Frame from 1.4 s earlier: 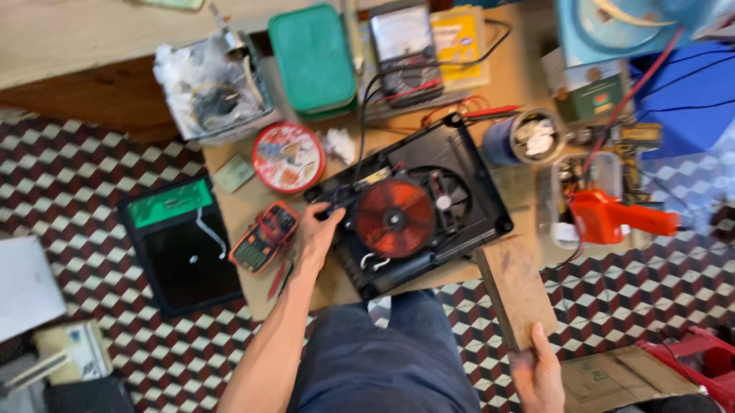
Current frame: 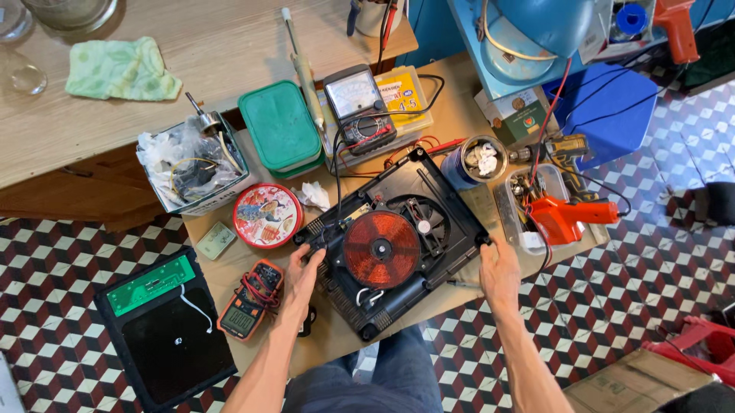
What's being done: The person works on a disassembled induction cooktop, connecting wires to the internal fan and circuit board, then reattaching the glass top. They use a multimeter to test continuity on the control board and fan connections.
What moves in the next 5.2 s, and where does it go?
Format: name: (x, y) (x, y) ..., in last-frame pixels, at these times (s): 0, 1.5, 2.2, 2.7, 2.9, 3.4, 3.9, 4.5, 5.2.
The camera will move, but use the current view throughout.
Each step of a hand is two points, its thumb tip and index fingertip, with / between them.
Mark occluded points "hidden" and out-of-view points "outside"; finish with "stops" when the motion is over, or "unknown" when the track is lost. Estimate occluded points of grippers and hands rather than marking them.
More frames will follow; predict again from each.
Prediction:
open induction cooktop base with copper coil: (393, 243) (394, 246) (401, 242) (397, 243) (397, 243) (397, 243) (397, 243) (397, 243) (392, 260)
black power cord: (348, 122) (309, 149) (320, 139) (311, 137) (309, 138) (316, 134) (317, 130) (310, 126) (338, 147)
left hand: (321, 251)/(307, 245) (321, 249)/(318, 254) (315, 251)/(315, 253) (325, 259)/(317, 253) (327, 260)/(320, 253) (334, 253)/(330, 253) (331, 254)/(324, 256) (331, 246)/(321, 250) (321, 261)/(286, 267)
right hand: (486, 248)/(494, 237) (394, 261)/(393, 240) (364, 262)/(358, 253) (338, 254)/(334, 249) (341, 256)/(337, 254) (346, 258)/(338, 250) (349, 262)/(338, 253) (344, 238)/(339, 228) (423, 115)/(422, 122)

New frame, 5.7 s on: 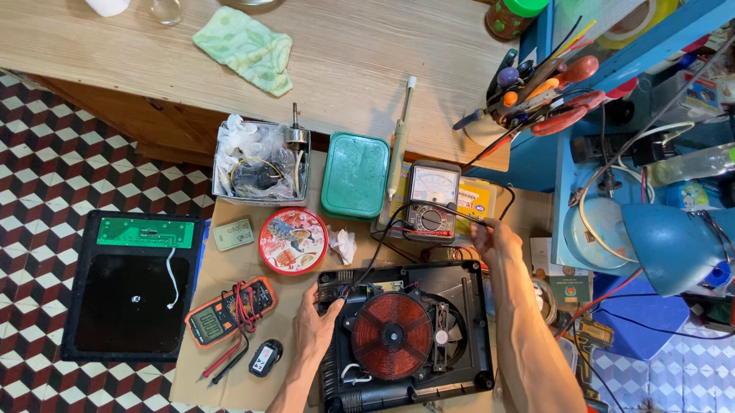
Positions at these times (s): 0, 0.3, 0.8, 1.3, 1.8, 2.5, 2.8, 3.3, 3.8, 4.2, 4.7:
open induction cooktop base with copper coil: (405, 336) (415, 339) (419, 337) stops
black power cord: (416, 203) (413, 196) (385, 252) (368, 266) (366, 255) (363, 243) (363, 250) (362, 242) (360, 244) (361, 246) (374, 238)
left hand: (340, 302)/(317, 284) (351, 306)/(329, 286) (367, 290)/(335, 279) (327, 297)/(330, 300) (329, 309)/(329, 308) (337, 307)/(329, 311) (340, 306)/(336, 309) (342, 306)/(336, 313) (349, 315)/(345, 307) (350, 315)/(345, 312) (357, 303)/(352, 305)
right hand: (486, 217)/(481, 220) (490, 209)/(482, 214) (425, 247)/(424, 254) (408, 254)/(405, 259) (364, 310)/(360, 311) (346, 314)/(360, 329) (346, 314)/(355, 331) (349, 310)/(354, 325) (358, 311)/(361, 324) (361, 304)/(367, 317) (409, 326)/(403, 335)

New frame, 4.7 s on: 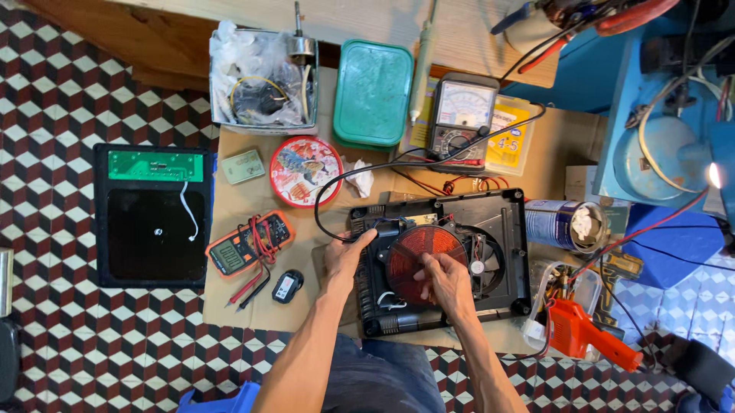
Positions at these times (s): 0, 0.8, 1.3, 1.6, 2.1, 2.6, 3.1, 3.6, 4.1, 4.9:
open induction cooktop base with copper coil: (441, 263) (442, 264) (444, 259) (443, 259) (443, 263) (443, 261) (450, 241) stops
black power cord: (390, 164) (412, 158) (420, 157) (413, 156) (412, 156) (401, 151) stops
left hand: (372, 233)/(367, 236) (375, 231)/(355, 232) (376, 230)/(365, 228) (362, 230)/(362, 229) (362, 230)/(363, 228) (354, 232)/(361, 235) (302, 268)/(311, 266) (228, 294)/(243, 291) (265, 342)/(285, 336) (158, 322)/(166, 319)
right hand: (428, 257)/(421, 265) (522, 198)/(515, 199) (523, 253)/(541, 244) (521, 261)/(540, 252) (516, 269)/(536, 260) (516, 278)/(539, 261) (457, 325)/(475, 304) (423, 315)/(437, 290) (436, 330)/(437, 312) (330, 322)/(332, 312)

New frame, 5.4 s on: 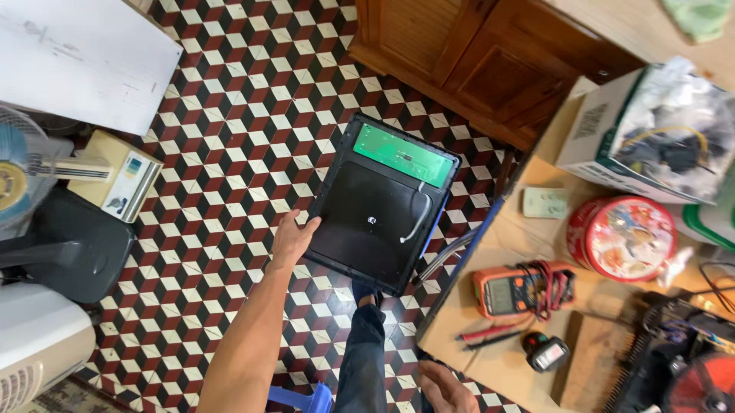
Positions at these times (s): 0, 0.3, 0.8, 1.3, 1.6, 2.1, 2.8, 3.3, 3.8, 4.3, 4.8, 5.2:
black glass cooktop cover with green control board: (379, 204) (373, 200) (360, 205) (389, 316) outside outside outside outside outside outside outside outside
left hand: (316, 221)/(295, 212) (313, 203)/(305, 222) (308, 211)/(294, 231) (268, 297)/(260, 330) outside outside outside outside outside outside outside outside
right hand: (426, 382)/(423, 368) (437, 387)/(437, 375) (435, 382)/(434, 370) (523, 408)/(497, 379) outside outside outside outside outside outside outside outside

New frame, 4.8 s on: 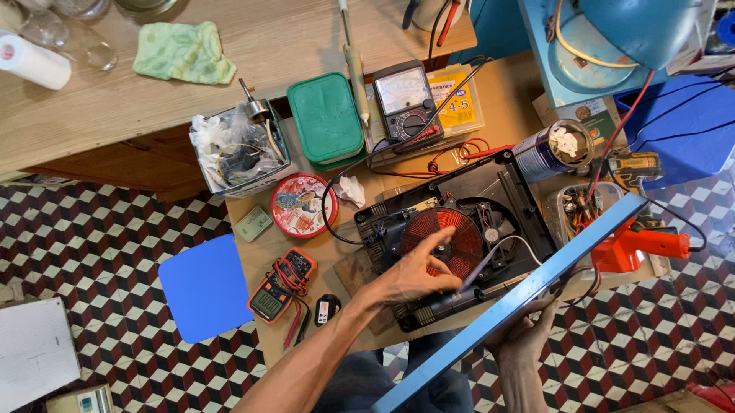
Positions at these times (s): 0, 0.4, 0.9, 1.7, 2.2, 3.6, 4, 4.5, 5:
black glass cooktop cover with green control board: (517, 304) (490, 278) (468, 281) (464, 283) (462, 280) (458, 281) stops
left hand: (449, 276)/(451, 234) (447, 269)/(457, 263) (422, 200)/(423, 194) (425, 193)/(424, 204) (420, 194)/(423, 205) (421, 203)/(423, 201) (418, 201)/(425, 191) (425, 202)/(422, 199) (429, 204)/(428, 201)
right hand: (559, 305)/(505, 299) (543, 284)/(513, 288) (533, 298)/(501, 306) (538, 299)/(505, 313) (538, 292)/(504, 306) (537, 292)/(516, 307) (535, 295)/(517, 314) (542, 295)/(519, 312) (541, 299)/(518, 323)

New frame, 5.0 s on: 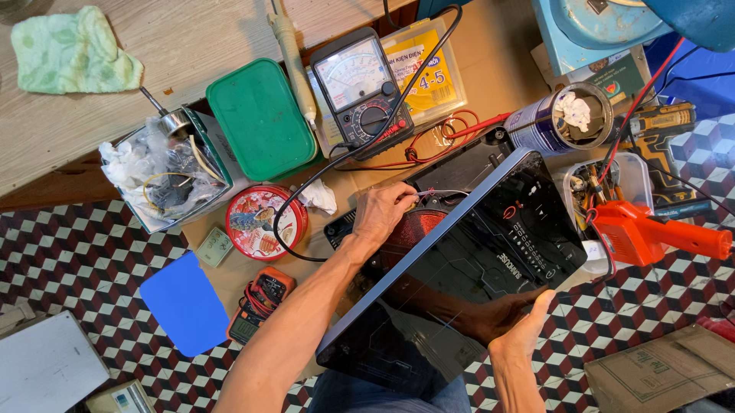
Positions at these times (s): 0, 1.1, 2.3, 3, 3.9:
black glass cooktop cover with green control board: (457, 275) (461, 277) (459, 275) (455, 270) (457, 251)
left hand: (416, 199)/(413, 194) (410, 202)/(406, 199) (412, 199)/(407, 198) (389, 243)/(380, 230) (417, 196)/(398, 182)
right hand: (553, 296)/(527, 308) (560, 303)/(534, 307) (563, 302)/(533, 301) (549, 298)/(516, 309) (520, 274)/(496, 301)

